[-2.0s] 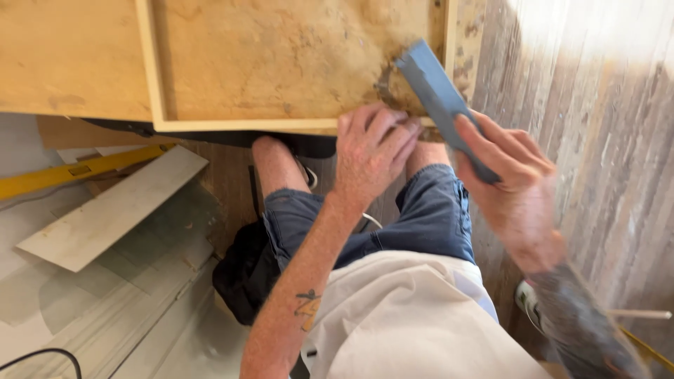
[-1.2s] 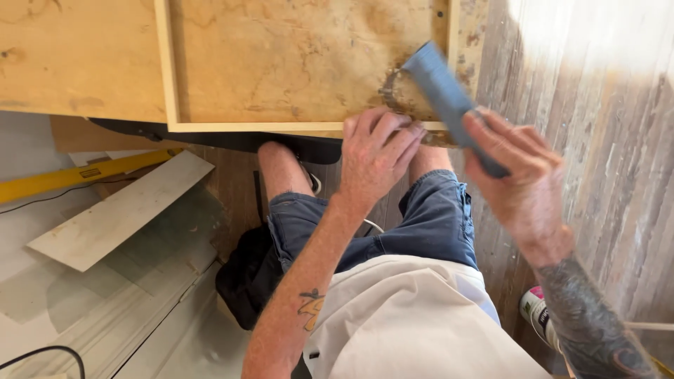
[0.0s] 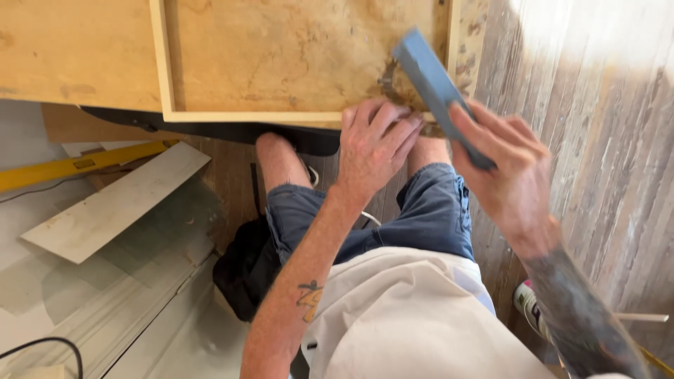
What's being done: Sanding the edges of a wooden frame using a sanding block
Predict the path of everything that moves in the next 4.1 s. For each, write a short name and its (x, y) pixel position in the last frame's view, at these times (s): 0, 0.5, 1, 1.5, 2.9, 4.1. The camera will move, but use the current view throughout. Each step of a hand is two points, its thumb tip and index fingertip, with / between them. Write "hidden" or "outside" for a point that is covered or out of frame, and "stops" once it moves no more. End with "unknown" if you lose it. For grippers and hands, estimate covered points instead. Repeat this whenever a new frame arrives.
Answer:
blue sanding block: (442, 98) (445, 98) (448, 99) (455, 106) (453, 79) (460, 89)

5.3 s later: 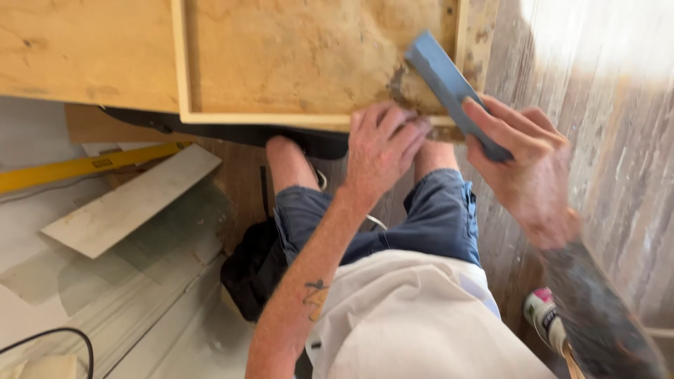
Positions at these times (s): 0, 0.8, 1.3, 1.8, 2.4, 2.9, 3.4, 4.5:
blue sanding block: (457, 95) (454, 78) (474, 96) (524, 137) (593, 172) (575, 187) (454, 102) (457, 114)
light wooden frame: (321, 59) (317, 61) (320, 60) (325, 52) (348, 31) (351, 15) (335, 40) (322, 40)
left hand: (425, 126)/(425, 125) (425, 125)/(425, 123) (425, 124)/(425, 123) (428, 124)/(424, 126) (448, 129)/(457, 124) (443, 120)/(446, 115) (413, 125)/(425, 114) (403, 124)/(416, 119)
right hand: (473, 140)/(471, 112) (466, 129)/(467, 99) (482, 144)/(485, 111) (527, 187)/(545, 156) (619, 187)/(582, 164) (594, 230)/(560, 183) (462, 138)/(459, 112) (460, 147)/(459, 125)

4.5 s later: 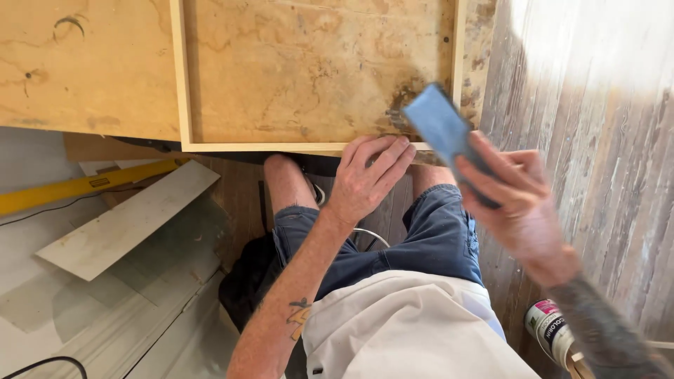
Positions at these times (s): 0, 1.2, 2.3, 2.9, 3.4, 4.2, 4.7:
blue sanding block: (453, 143) (475, 115) (460, 140) (459, 144) (434, 125) (470, 118) (437, 144)
left hand: (400, 154)/(413, 149) (401, 158)/(412, 149) (401, 158)/(399, 160) (402, 154)/(396, 162) (402, 157)/(393, 167) stops
right hand: (458, 176)/(455, 155) (466, 164)/(465, 141) (465, 178)/(465, 154) (471, 178)/(458, 170) (455, 164)/(452, 141) (462, 165)/(465, 143) (445, 179)/(446, 161)

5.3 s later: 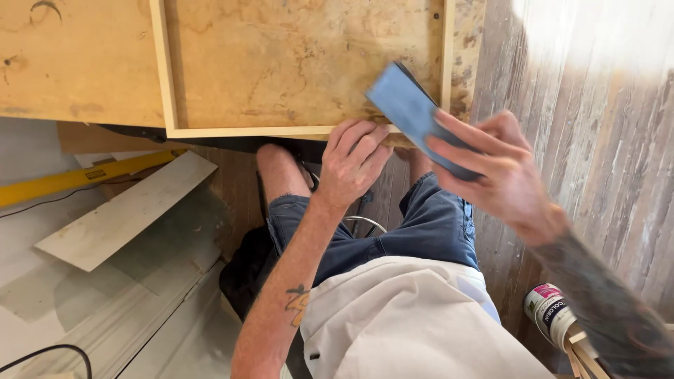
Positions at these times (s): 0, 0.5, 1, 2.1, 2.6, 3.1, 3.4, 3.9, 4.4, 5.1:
blue sanding block: (423, 121) (446, 76) (457, 123) (432, 134) (436, 84) (467, 99) (469, 98) (460, 128) (588, 198) (559, 196)
light wooden frame: (304, 65) (305, 67) (299, 67) (307, 42) (308, 37) (313, 42) (314, 43) (310, 37) (316, 43) (334, 12)
left hand: (388, 137)/(382, 148) (391, 141)/(382, 149) (390, 140)/(382, 148) (391, 135)/(385, 144) (394, 136)/(384, 144) (395, 137)/(385, 147) (396, 135)/(384, 147) (393, 135)/(386, 148) (420, 153)/(425, 132) (451, 137)/(454, 121)
right hand: (442, 151)/(436, 133) (455, 131)/(451, 116) (464, 164)/(463, 139) (459, 149)/(442, 151) (457, 137)/(451, 120) (474, 144)/(469, 128) (480, 138)/(467, 137) (481, 151)/(464, 158) (588, 225)/(587, 199) (587, 202)/(542, 177)

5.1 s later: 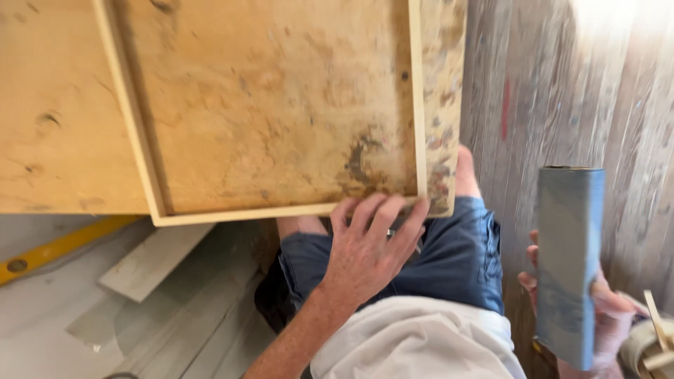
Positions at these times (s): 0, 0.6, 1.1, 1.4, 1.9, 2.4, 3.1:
blue sanding block: (569, 263) (421, 166) outside (390, 102) (395, 103) (391, 39) (383, 66)
light wooden frame: (276, 105) (235, 51) (250, 63) (248, 66) (244, 70) (248, 70) (248, 88)
left hand: (416, 220)/(420, 201) (415, 207)/(383, 207) stops
right hand: (598, 281)/(553, 233) (414, 202)/(402, 161) outside (403, 136)/(374, 89) (414, 151)/(392, 110) (415, 97)/(387, 67) (413, 128)/(382, 93)

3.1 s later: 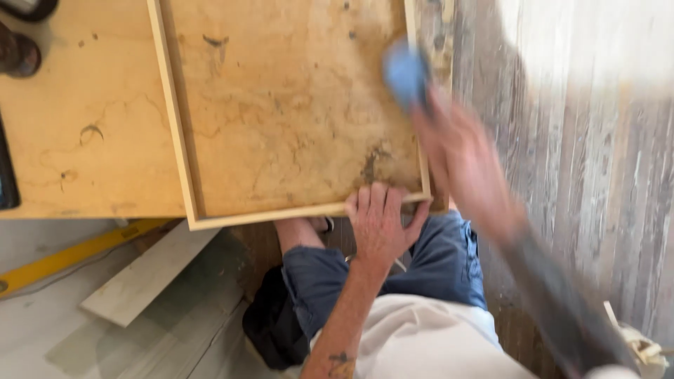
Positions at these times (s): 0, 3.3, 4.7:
blue sanding block: (413, 86) (424, 20) outside
light wooden frame: (295, 103) (290, 20) (293, 28)
left hand: (429, 196)/(404, 198) outside outside
right hand: (434, 132)/(412, 106) (410, 62)/(409, 25) outside

